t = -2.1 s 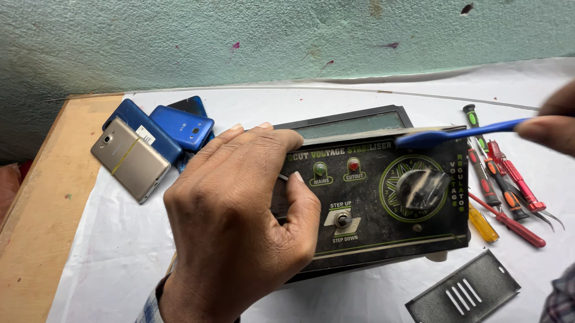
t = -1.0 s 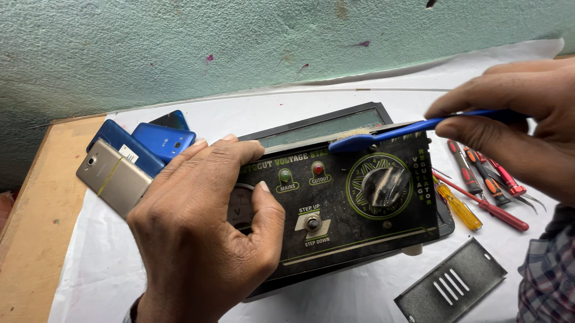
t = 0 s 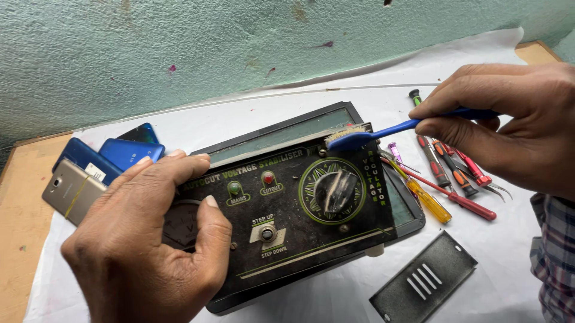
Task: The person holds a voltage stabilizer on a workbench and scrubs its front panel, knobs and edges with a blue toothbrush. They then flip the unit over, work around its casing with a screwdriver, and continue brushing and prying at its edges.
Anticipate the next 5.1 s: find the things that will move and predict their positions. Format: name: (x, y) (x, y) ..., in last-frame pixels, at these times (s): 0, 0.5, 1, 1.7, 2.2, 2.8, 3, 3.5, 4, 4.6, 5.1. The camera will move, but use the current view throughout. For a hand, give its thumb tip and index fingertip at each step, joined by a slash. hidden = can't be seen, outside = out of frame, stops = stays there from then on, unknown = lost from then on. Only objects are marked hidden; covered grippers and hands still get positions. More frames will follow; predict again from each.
blue toothbrush: (411, 124) (423, 137) (429, 176) (428, 148) (429, 173) (428, 163) (430, 194) (429, 117) (429, 193) (419, 128) (423, 190)
right hand: (424, 127)/(418, 114) (438, 143)/(430, 136) (449, 178)/(437, 171) (446, 157)/(438, 150) (443, 175)/(434, 162) (444, 170)/(435, 162) (454, 196)/(439, 187) (441, 122)/(436, 112) (447, 196)/(431, 186) (443, 137)/(428, 127) (443, 193)/(429, 186)

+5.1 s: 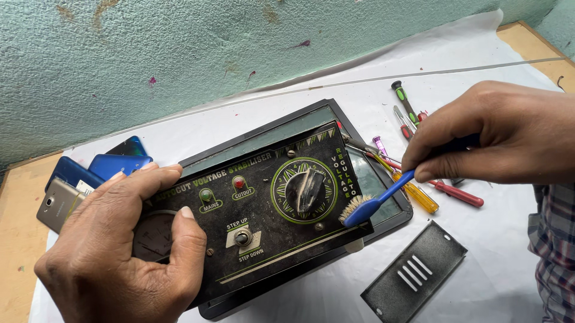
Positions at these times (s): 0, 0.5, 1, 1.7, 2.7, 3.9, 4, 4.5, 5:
blue toothbrush: (406, 178) (399, 122) (399, 122) (406, 176) stops
right hand: (425, 179)/(413, 173) (419, 129)/(404, 122) (421, 129)/(409, 119) (420, 181)/(408, 173) (417, 178)/(405, 166) (417, 180)/(408, 171) stops

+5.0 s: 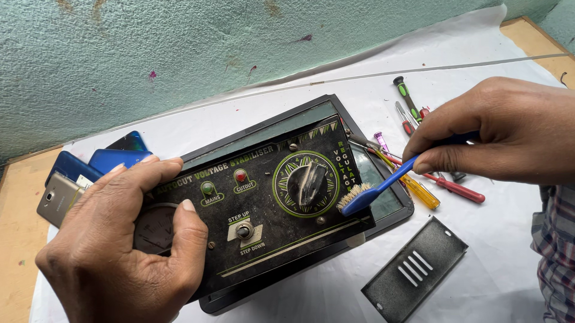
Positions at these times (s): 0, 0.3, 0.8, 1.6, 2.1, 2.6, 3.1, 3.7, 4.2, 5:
blue toothbrush: (405, 167) (406, 167) (406, 167) (408, 161) (404, 121) (403, 126) (403, 128) (408, 159) (410, 172) (405, 153)
right hand: (418, 173)/(409, 164) (417, 173)/(411, 165) (420, 173)/(413, 164) (424, 165)/(412, 154) (419, 130)/(413, 118) (416, 135)/(411, 125) (415, 137)/(412, 128) (423, 163)/(413, 154) (429, 176)/(415, 163) (419, 162)/(409, 151)

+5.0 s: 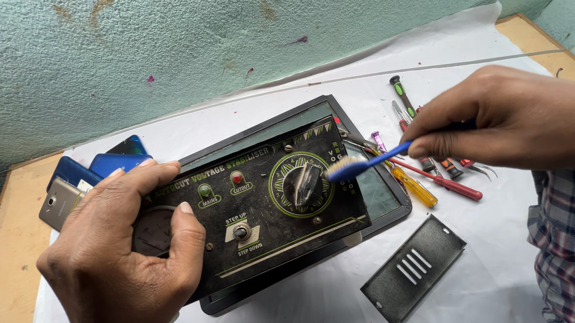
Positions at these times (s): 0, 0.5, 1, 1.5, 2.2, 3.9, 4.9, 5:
black voltage stabilizer: (234, 215) (236, 214) (228, 180) (233, 160) (239, 157) (251, 151) (242, 153) (242, 153)
blue toothbrush: (400, 149) (412, 187) (447, 156) (373, 151) (362, 147) (383, 145) (241, 171) (223, 191)
left hand: (178, 206)/(162, 168) (182, 198)/(168, 165) (184, 145)/(173, 125) (192, 119)/(180, 106) (197, 114)/(183, 99) (187, 101)/(184, 99) (227, 147)/(198, 98) (227, 147)/(197, 94)
right hand: (414, 157)/(405, 147) (429, 191)/(409, 183) (456, 159)/(436, 155) (388, 152)/(387, 144) (375, 155)/(380, 145) (416, 155)/(426, 146) (251, 178)/(256, 154) (223, 187)/(233, 172)

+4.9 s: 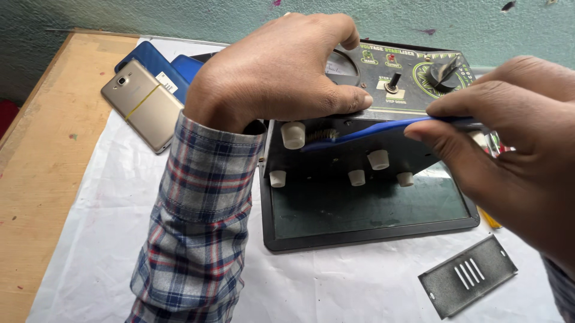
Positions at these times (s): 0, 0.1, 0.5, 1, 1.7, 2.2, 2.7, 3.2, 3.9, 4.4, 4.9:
black voltage stabilizer: (364, 112) (364, 112) (364, 112) (365, 112) (359, 114) (371, 131) (387, 185) (374, 193) (346, 147) (341, 147) (325, 147)
blue toothbrush: (395, 125) (375, 137) (371, 139) (410, 93) (499, 38) (565, 77) outside (518, 102) (518, 91) (534, 90) (467, 136)
left hand: (361, 100)/(342, 41) (362, 99)/(345, 37) (369, 80)/(350, 31) (373, 35)/(353, 28) (320, 8)/(285, 46) (328, 44)/(300, 52) (292, 120)/(293, 111) (260, 191)/(253, 147) (242, 104)/(255, 74) (235, 110)/(235, 78) (204, 110)/(217, 88)
right hand: (405, 135)/(425, 114) (378, 132)/(400, 121) (406, 156)/(424, 144) (450, 131)/(470, 125) (461, 71)/(450, 61) (478, 106)/(474, 76) (544, 111)/(487, 136) (457, 115)/(416, 115) (459, 97)/(419, 106) (482, 88)/(430, 99) (458, 154)/(454, 151)

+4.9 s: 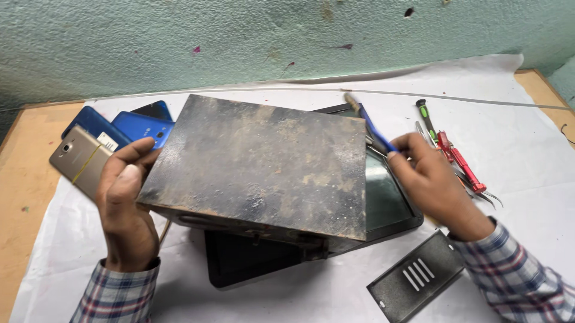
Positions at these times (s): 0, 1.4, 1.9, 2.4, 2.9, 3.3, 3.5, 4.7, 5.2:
black voltage stabilizer: (261, 175) (240, 172) (238, 171) (241, 174) (233, 173) (228, 175) (229, 175) (271, 177) (270, 178)
small dark screw: hidden hidden (368, 159) (364, 152) (360, 146) (355, 137) stops
left hand: (127, 170)/(147, 142) (122, 181)/(141, 148) (135, 181)/(146, 144) (134, 181)/(149, 147) (127, 180)/(149, 150) (121, 184)/(144, 157) (121, 186)/(148, 161) (361, 191)/(337, 141) (361, 196)/(339, 136)
right hand: (390, 156)/(389, 154) (378, 180)/(375, 168) (377, 176)/(375, 163) (363, 168)/(360, 158) (365, 152)/(363, 149) (358, 138)/(355, 132) (357, 141)/(354, 136) (354, 141)/(349, 139) (356, 134)/(350, 149)

